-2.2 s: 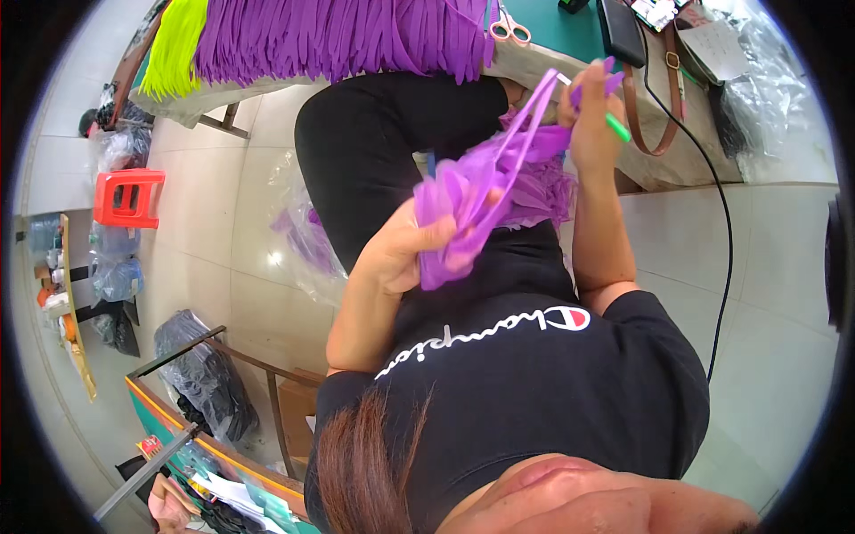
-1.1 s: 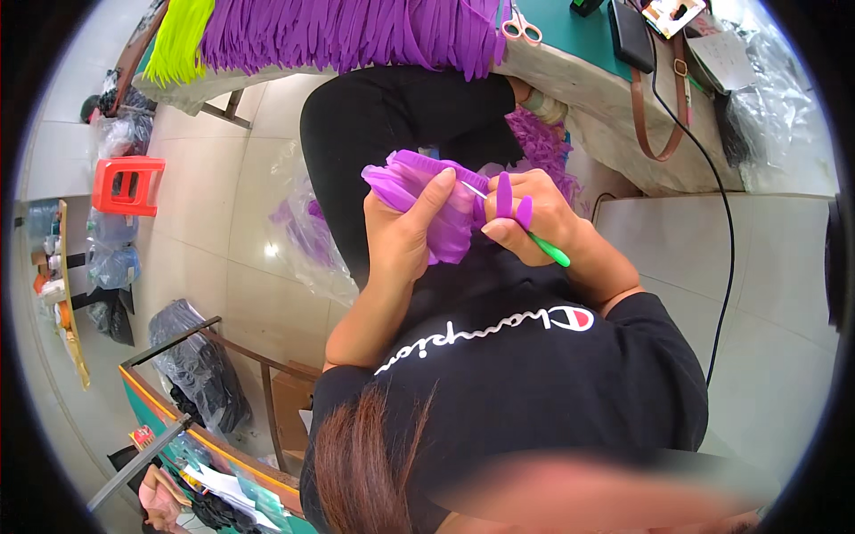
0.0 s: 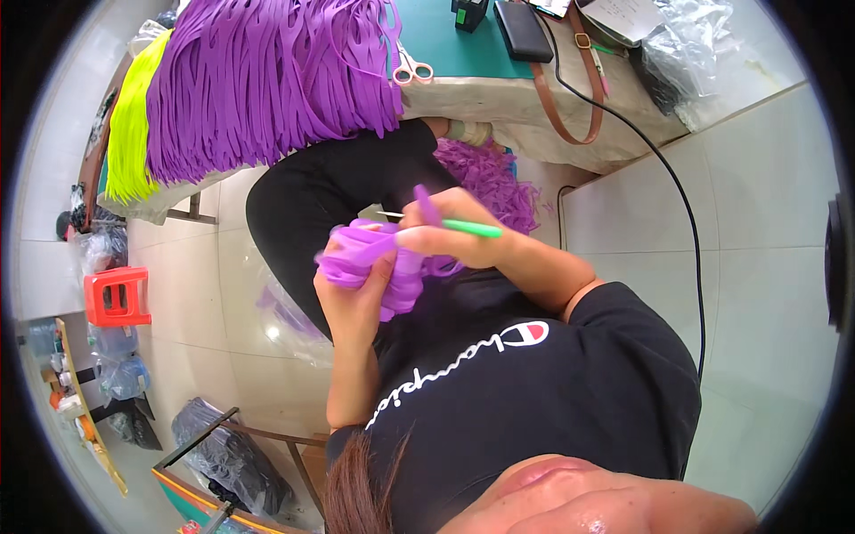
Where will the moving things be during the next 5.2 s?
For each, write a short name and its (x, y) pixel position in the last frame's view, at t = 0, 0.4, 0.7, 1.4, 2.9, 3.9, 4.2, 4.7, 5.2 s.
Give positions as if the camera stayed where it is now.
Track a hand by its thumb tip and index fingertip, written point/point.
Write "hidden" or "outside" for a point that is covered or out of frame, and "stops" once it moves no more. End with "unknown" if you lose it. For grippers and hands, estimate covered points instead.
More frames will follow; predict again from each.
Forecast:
purple die-cut rubber sheet: (381, 264) (410, 253) (385, 260) (400, 257) (381, 262) (377, 266) stops
green-handled awl: (457, 226) (636, 182) (526, 185) (517, 191) (482, 184) (484, 191) (481, 193) (479, 194) (464, 219)
bunch of purple rubber strips: (427, 208) (629, 129) (476, 186) (460, 183) (444, 190) (442, 199) (440, 202) stops
left hand: (390, 250)/(372, 229) (349, 227)/(387, 205) (362, 248)/(372, 225) (366, 238)/(395, 221) (399, 257)/(391, 221) (366, 243)/(370, 232) (361, 245)/(365, 233) (355, 246)/(359, 234) (352, 245)/(354, 233)
right hand: (404, 241)/(427, 252) (649, 135)/(612, 167) (510, 159)/(498, 199) (494, 178)/(482, 215) (440, 170)/(459, 207) (446, 178)/(470, 218) (441, 181)/(465, 220) (441, 180)/(464, 222) (414, 216)/(439, 245)

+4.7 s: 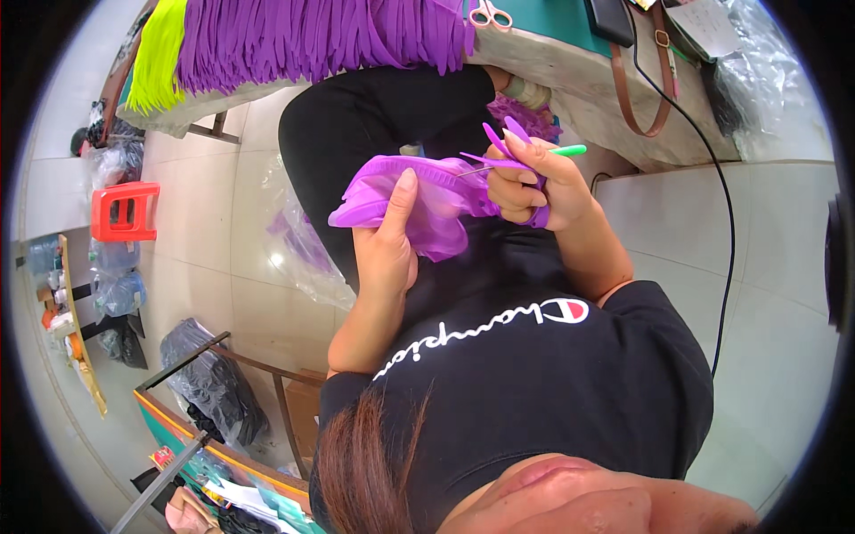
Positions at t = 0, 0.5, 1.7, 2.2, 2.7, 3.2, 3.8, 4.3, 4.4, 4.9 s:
purple die-cut rubber sheet: (417, 203) (419, 201) (347, 239) (280, 297) (381, 266) (354, 225) (360, 228) (380, 220) (385, 219) (401, 199)
green-handled awl: (553, 152) (530, 174) hidden (793, 156) outside (399, 7) (513, 5) (431, 175) (437, 182) (488, 144)
pink-handled scissors: (488, 13) (488, 13) (488, 13) (488, 13) (488, 13) (488, 13) (512, 17) (413, 165) (417, 178) (463, 154)
bunch of purple rubber strips: (508, 152) (507, 155) (724, 116) (747, 99) (475, 69) hidden hidden hidden hidden hidden
left hand: (403, 176)/(409, 166) (401, 175)/(404, 163) (271, 211)/(276, 185) (171, 283)/(169, 275) (347, 270)/(333, 204) (332, 191)/(327, 174) (324, 181)/(336, 172) (358, 191)/(358, 177) (359, 187)/(357, 175) (417, 220)/(412, 174)
right hand: (515, 127)/(531, 177) (479, 157)/(497, 195) unknown

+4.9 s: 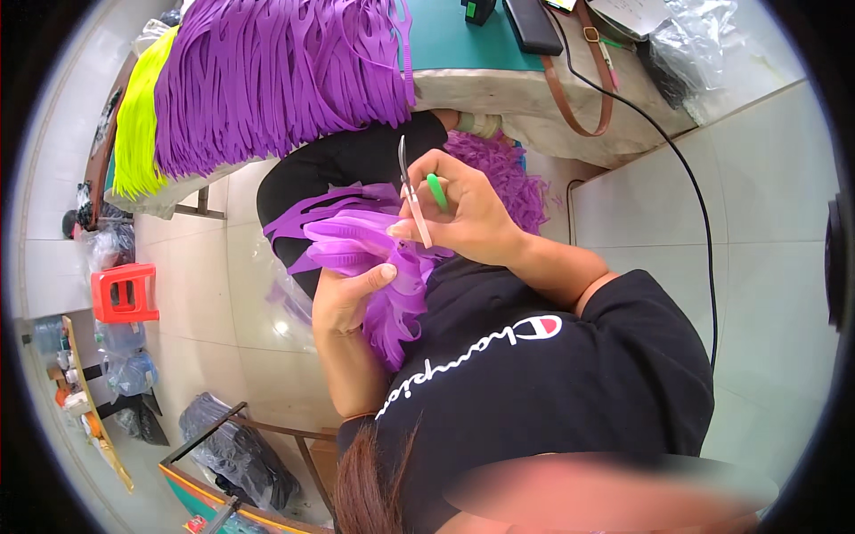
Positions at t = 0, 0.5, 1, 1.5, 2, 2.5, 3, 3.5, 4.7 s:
purple die-cut rubber sheet: (374, 254) (377, 261) (359, 255) (356, 259) (355, 259) (359, 257) stops
green-handled awl: (436, 190) (457, 193) (487, 261) (481, 254) (476, 252) (466, 254) stops
pink-handled scissors: (414, 204) (436, 192) (469, 273) (467, 266) (462, 264) (455, 265) stops
left hand: (391, 269)/(380, 229) (388, 262)/(371, 232) (378, 249)/(368, 226) (380, 258)/(370, 233) (383, 258)/(368, 233) (394, 260)/(381, 239) (404, 268)/(388, 239) (409, 273)/(392, 239) (404, 268)/(387, 234)
right hand: (399, 234)/(411, 195) (433, 210)/(433, 185) (479, 306)/(467, 297) (481, 296)/(468, 295) (472, 293)/(463, 294) (461, 294)/(450, 288) stops

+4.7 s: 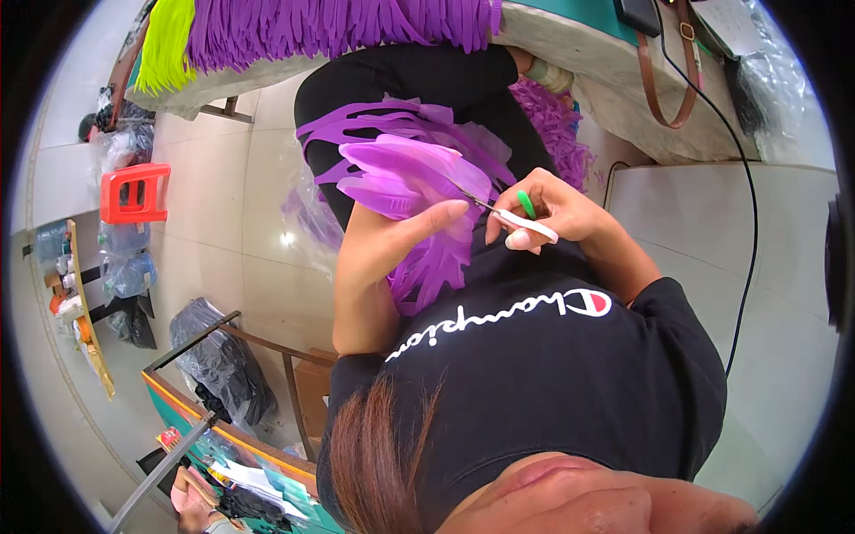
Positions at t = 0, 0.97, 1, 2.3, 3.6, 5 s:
purple die-cut rubber sheet: (414, 183) (419, 184) (419, 184) (436, 194) (439, 217) (408, 196)
green-handled awl: (526, 204) (528, 204) (528, 204) (525, 205) (524, 40) outside
pink-handled scissors: (505, 215) (505, 214) (505, 214) (503, 219) (529, 62) (585, 3)
left hand: (459, 201)/(447, 159) (456, 204)/(449, 164) (457, 204)/(449, 164) (478, 226)/(477, 180) (461, 273)/(479, 257) (398, 155)/(393, 148)
right hand: (512, 248)/(495, 238) (511, 246)/(496, 238) (512, 246)/(496, 239) (510, 249)/(500, 240) (490, 64)/(508, 59) (580, 3)/(600, 10)

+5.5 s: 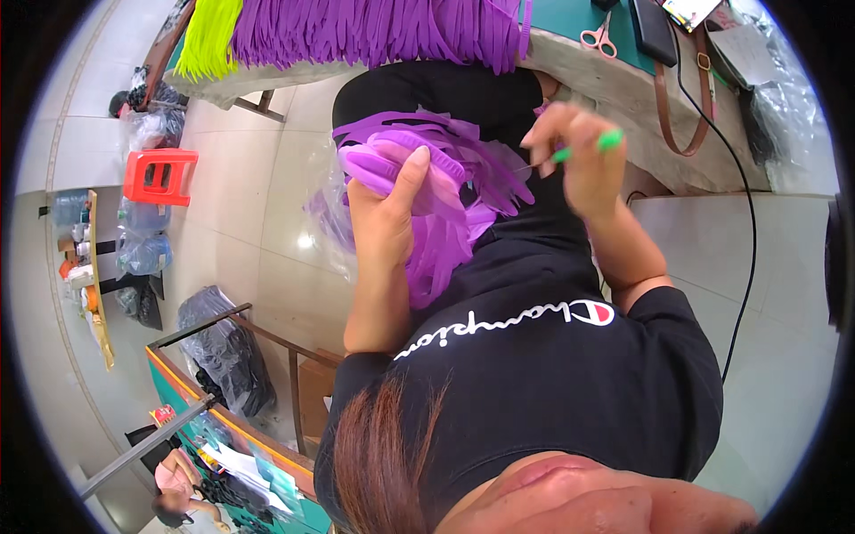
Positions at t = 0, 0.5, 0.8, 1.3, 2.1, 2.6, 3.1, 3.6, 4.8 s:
purple die-cut rubber sheet: (427, 187) (417, 189) (420, 191) (425, 190) (419, 217) (407, 232) (397, 235) stops
green-handled awl: (588, 147) (505, 219) (498, 228) (572, 111) (647, 129) (497, 156) (473, 176) (474, 177) (480, 240)
left hand: (421, 151)/(428, 156) (412, 150)/(412, 153) (415, 152)/(416, 156) (426, 153)/(429, 156) (352, 194)/(353, 150) (390, 216)/(383, 188) (391, 220)/(374, 187) (392, 219)/(373, 187) (384, 201)/(383, 194)
right hand: (576, 121)/(533, 138) (475, 203)/(466, 200) (471, 207)/(461, 201) (547, 119)/(528, 121) (620, 124)/(626, 127) (464, 168)/(441, 167) (443, 188)/(431, 188) (439, 193)/(433, 190) (434, 234)/(430, 224)

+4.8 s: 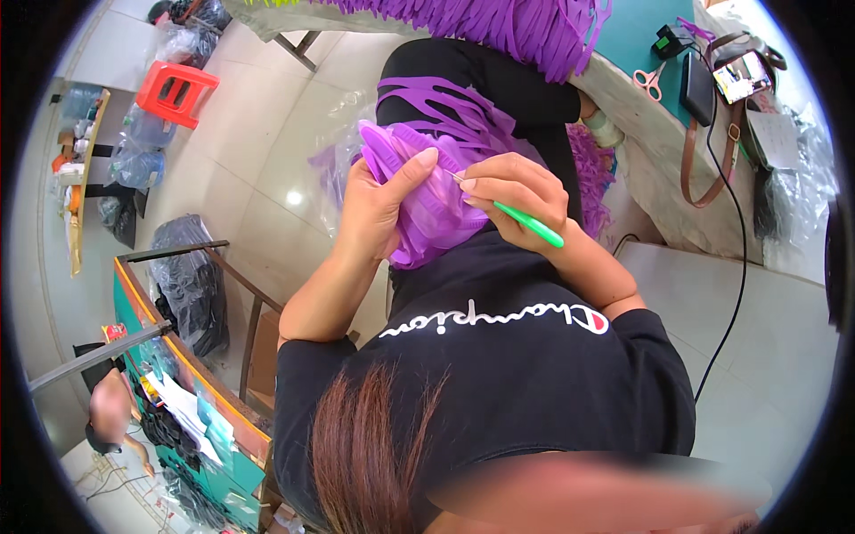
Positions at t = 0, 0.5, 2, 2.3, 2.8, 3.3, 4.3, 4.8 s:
purple die-cut rubber sheet: (427, 190) (424, 188) (405, 161) (404, 161) (428, 203) (413, 180) (411, 178) (415, 170)
green-handled awl: (513, 214) (488, 190) (520, 157) (517, 162) (584, 63) (496, 212) (494, 219) (503, 181)
left hand: (428, 153)/(426, 147) (423, 154)/(418, 148) (430, 170)/(371, 99) (431, 170)/(372, 99) (401, 266)/(433, 241) (414, 148)/(414, 143) stops
right hand: (468, 197)/(472, 184) (475, 193)/(473, 184) (484, 156)/(463, 162) (474, 160)/(462, 161) (567, 51)/(550, 56) (452, 201)/(455, 182) (455, 204)/(456, 186) (474, 181)/(476, 176)

